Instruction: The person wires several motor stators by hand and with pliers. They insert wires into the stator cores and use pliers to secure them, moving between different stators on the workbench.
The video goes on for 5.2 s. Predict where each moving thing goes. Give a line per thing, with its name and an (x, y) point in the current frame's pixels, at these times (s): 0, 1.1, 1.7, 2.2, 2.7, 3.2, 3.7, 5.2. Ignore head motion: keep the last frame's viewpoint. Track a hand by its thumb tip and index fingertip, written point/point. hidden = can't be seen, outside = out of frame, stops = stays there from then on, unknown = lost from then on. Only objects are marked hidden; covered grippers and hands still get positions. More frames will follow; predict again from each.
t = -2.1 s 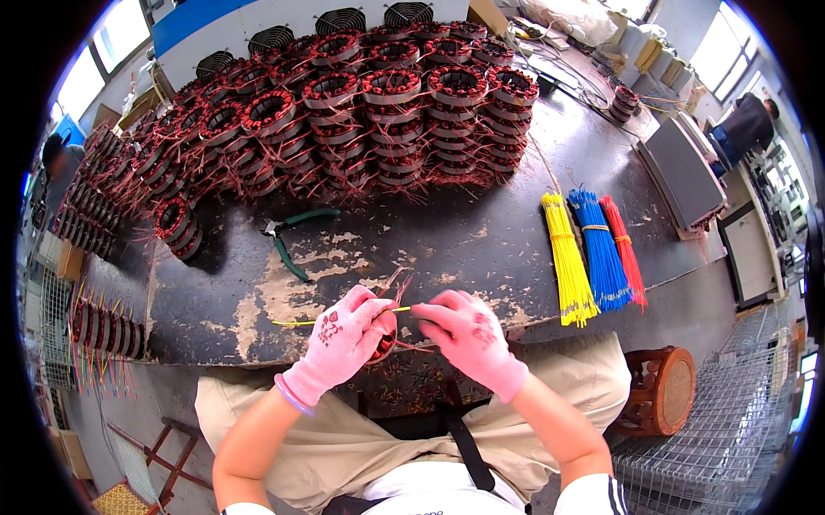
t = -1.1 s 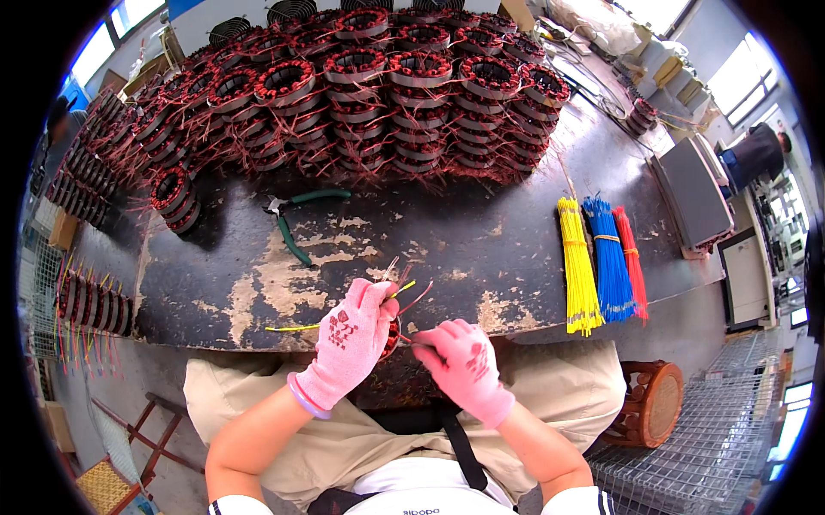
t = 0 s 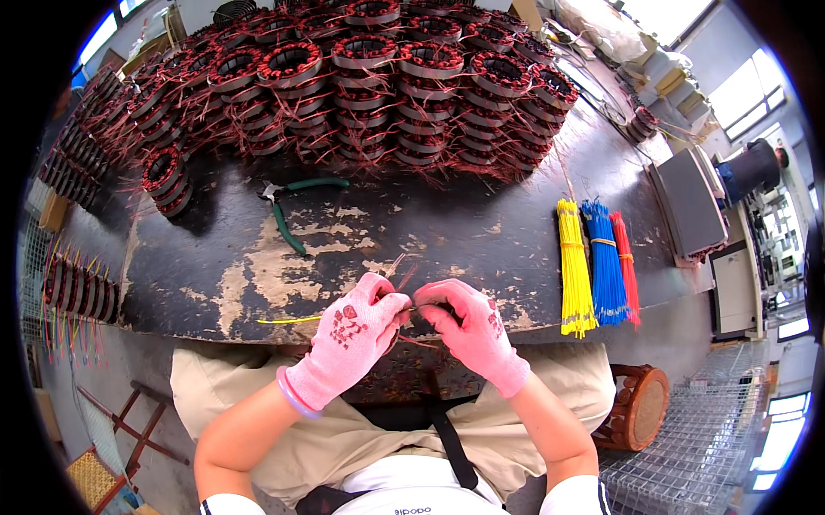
motor stator with red windings: (383, 337) (363, 321) (363, 320) (365, 320) (361, 323) (360, 318) (359, 321) hidden
yellow lead wire: (335, 315) (345, 313) (345, 315) (353, 316) (353, 317) (343, 316) stops
right hand: (427, 310)/(422, 302) (424, 320)/(416, 315) (431, 311)/(434, 305) (433, 326)/(432, 310) (428, 325)/(438, 308) (460, 351)/(477, 345) (426, 324)/(434, 318) (434, 338)/(415, 320)

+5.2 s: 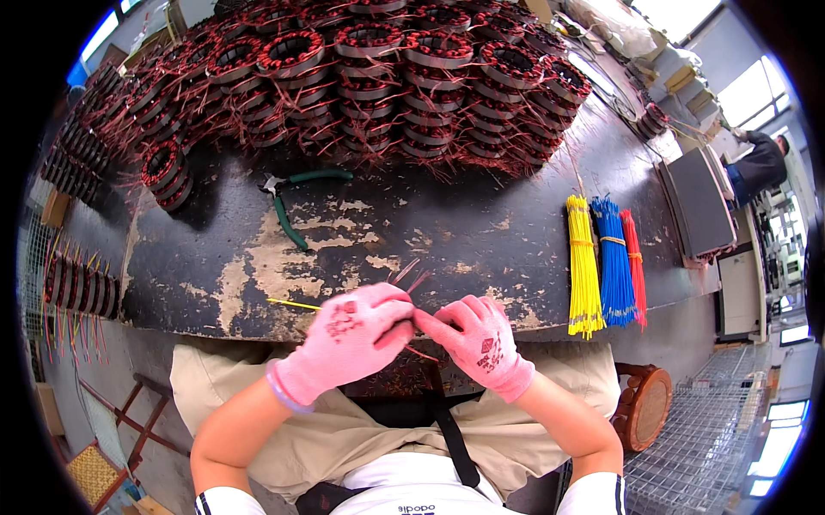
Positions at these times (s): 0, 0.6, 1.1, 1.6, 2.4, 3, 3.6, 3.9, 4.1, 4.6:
motor stator with red windings: hidden (363, 333) (366, 324) (372, 323) (376, 320) (365, 324) (378, 318) (378, 318) (379, 330) (382, 332)
blue lead wire: hidden hidden hidden hidden hidden hidden (359, 382) (339, 351) (342, 310) (352, 317)
left hand: (404, 321)/(407, 310) (372, 301)/(385, 283) (367, 288)/(379, 265) (354, 287)/(358, 258) (367, 288)/(376, 270) (365, 289)/(381, 274) (442, 394)/(457, 387) (393, 355)/(409, 327) (382, 307)/(398, 277) (394, 304)/(401, 290)
right hand: (439, 336)/(419, 318) (595, 313)/(596, 329) (622, 318)/(610, 334) (391, 294)/(394, 284) (580, 256)/(583, 262) (614, 317)/(602, 330) (486, 445)/(526, 444) (448, 350)/(443, 352) (420, 301)/(420, 293) (425, 313)/(425, 303)

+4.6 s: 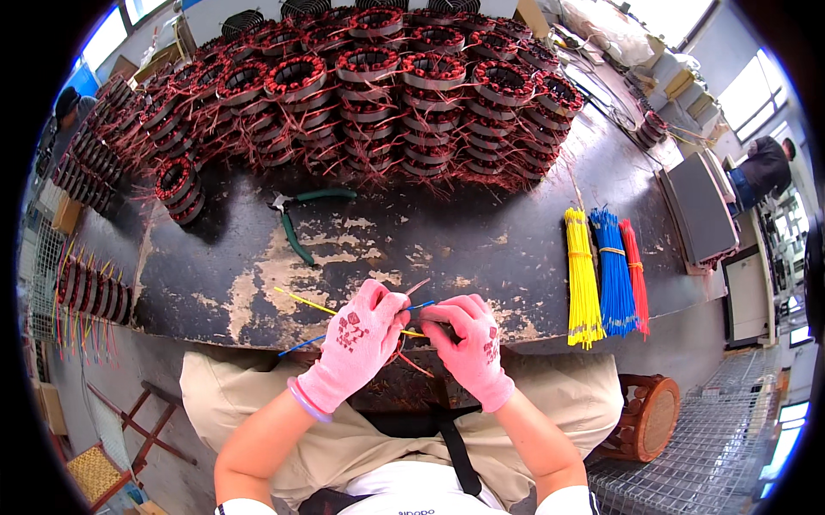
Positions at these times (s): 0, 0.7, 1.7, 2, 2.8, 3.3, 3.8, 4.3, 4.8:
left hand: (396, 316)/(402, 302) (410, 323)/(409, 310) (415, 325)/(413, 314) (413, 322)/(412, 312) (414, 324)/(413, 314) (415, 326)/(413, 315) (417, 328)/(415, 316) (409, 334)/(411, 325) (418, 335)/(418, 325)
right hand: (426, 324)/(426, 315) (431, 312)/(426, 305) (433, 331)/(428, 307) (434, 327)/(425, 306) (431, 324)/(431, 298) (435, 326)/(434, 313) (435, 321)/(439, 303) (488, 358)/(504, 358) (433, 326)/(431, 329)

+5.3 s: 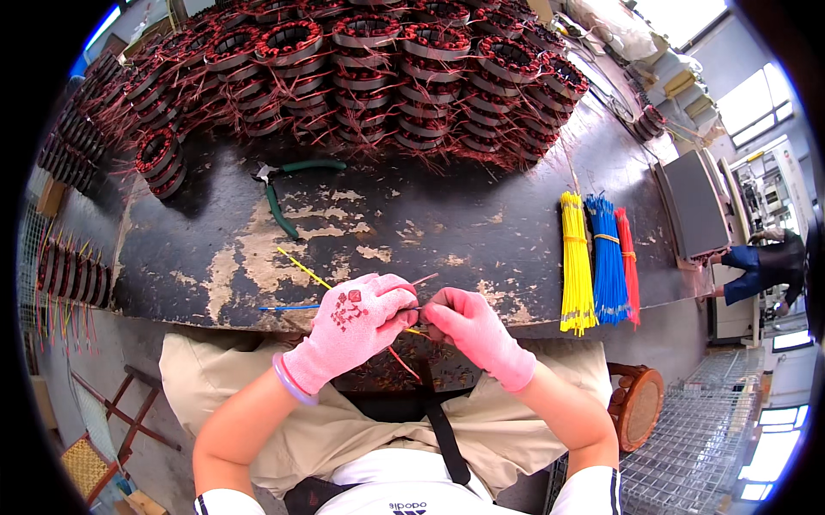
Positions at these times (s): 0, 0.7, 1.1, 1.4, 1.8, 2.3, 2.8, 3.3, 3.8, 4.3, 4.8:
motor stator with red windings: hidden hidden (374, 329) (371, 331) (373, 325) (366, 324) (409, 318) (382, 325) stops
yellow lead wire: (346, 297) (347, 298) (347, 298) (341, 301) (350, 298) (348, 297) (404, 317) (349, 297) (356, 292) (357, 293) (357, 299)
blue lead wire: (335, 308) (337, 307) (328, 319) (329, 327) (341, 321) (333, 323) (419, 322) (334, 326) (337, 313) stops
red lead wire: hidden hidden hidden hidden hidden hidden (331, 343) (340, 297) (340, 288) (341, 290) (328, 288)
left hand: (406, 318)/(408, 307) (407, 320)/(407, 310) (385, 301)/(394, 286) (390, 305)/(399, 278) (385, 298)/(393, 275) (380, 289)/(381, 264) (412, 349)/(436, 344) (390, 286)/(394, 270) (394, 287)/(400, 272) (395, 292)/(398, 277) (396, 303)/(402, 290)
right hand: (423, 315)/(424, 313) (452, 303)/(451, 304) (415, 306)/(417, 305) (412, 301)/(415, 311) (480, 293)/(482, 295) (638, 323)/(623, 329) (494, 351)/(489, 341) (405, 290)/(398, 283) (420, 308)/(412, 294) (420, 302)/(416, 290) (429, 297)/(428, 286)

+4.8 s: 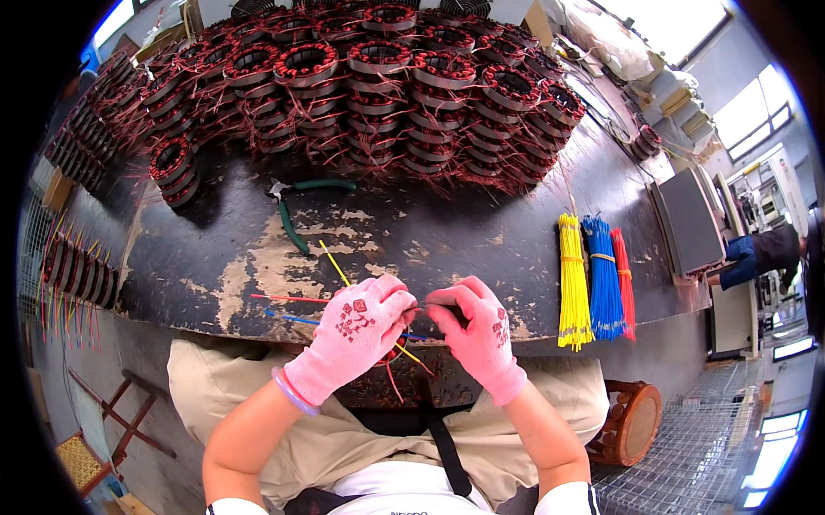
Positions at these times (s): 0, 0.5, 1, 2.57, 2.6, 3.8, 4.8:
red lead wire: (338, 301) (341, 305) (358, 308) (362, 310) (362, 310) (357, 306) (356, 306)
left hand: (402, 318)/(408, 305) (407, 319)/(410, 307) (416, 326)/(415, 316) (416, 329)/(418, 319) stops
right hand: (434, 313)/(433, 303) (428, 307)/(425, 299) (439, 323)/(441, 288) (441, 325)/(440, 314) (439, 325)/(436, 312) (427, 330)/(428, 315) (430, 330)/(437, 320)

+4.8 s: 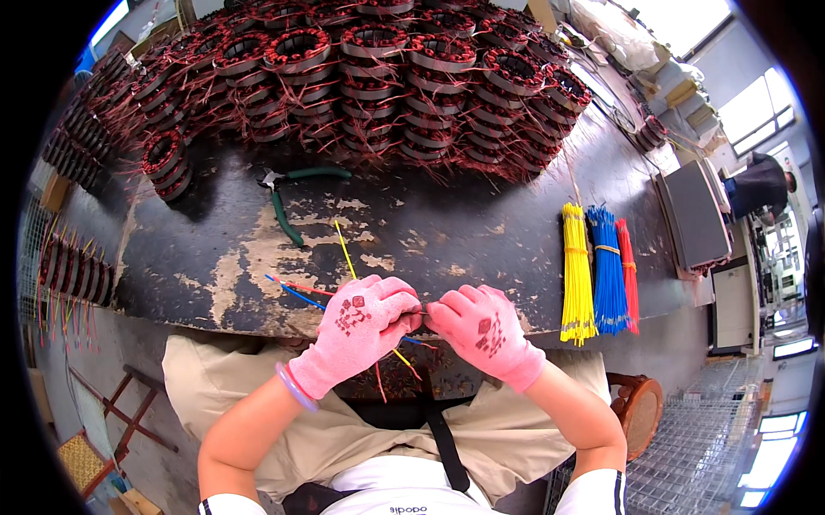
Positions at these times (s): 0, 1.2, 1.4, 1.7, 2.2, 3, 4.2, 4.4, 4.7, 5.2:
motor stator with red windings: hidden (370, 331) (359, 323) (332, 319) (324, 309) (325, 276) (321, 268) stops
yellow lead wire: (365, 301) (360, 304) (341, 292) (315, 290) (303, 285) (321, 261) (308, 255) stops
blue lead wire: (343, 317) (344, 317) (326, 313) (293, 313) (290, 304) (306, 267) (299, 271) stops
red lead wire: (351, 299) (333, 315) (321, 311) (292, 315) (288, 306) (304, 264) (295, 275) stops
green-handled cutting pliers: (289, 192) (289, 192) (289, 192) (285, 191) (387, 202) (419, 300) (441, 277) (436, 273) (463, 269) (471, 281)
left hand: (407, 322)/(410, 316) (366, 364)/(387, 286) (362, 357)/(370, 281) (350, 358)/(352, 278) (345, 346)/(349, 266) (327, 319)/(338, 238) (377, 326)/(373, 276) (414, 350)/(430, 324) (409, 314)/(423, 310) (363, 306)/(358, 240)
right hand: (427, 324)/(435, 313) (436, 303)/(415, 285) (384, 243)/(387, 209) (294, 234)/(333, 174) (422, 214)/(391, 222) (423, 303)/(404, 322) (448, 294)/(426, 281) (441, 295)/(417, 279) (480, 289)/(447, 276) (471, 304)/(442, 295)

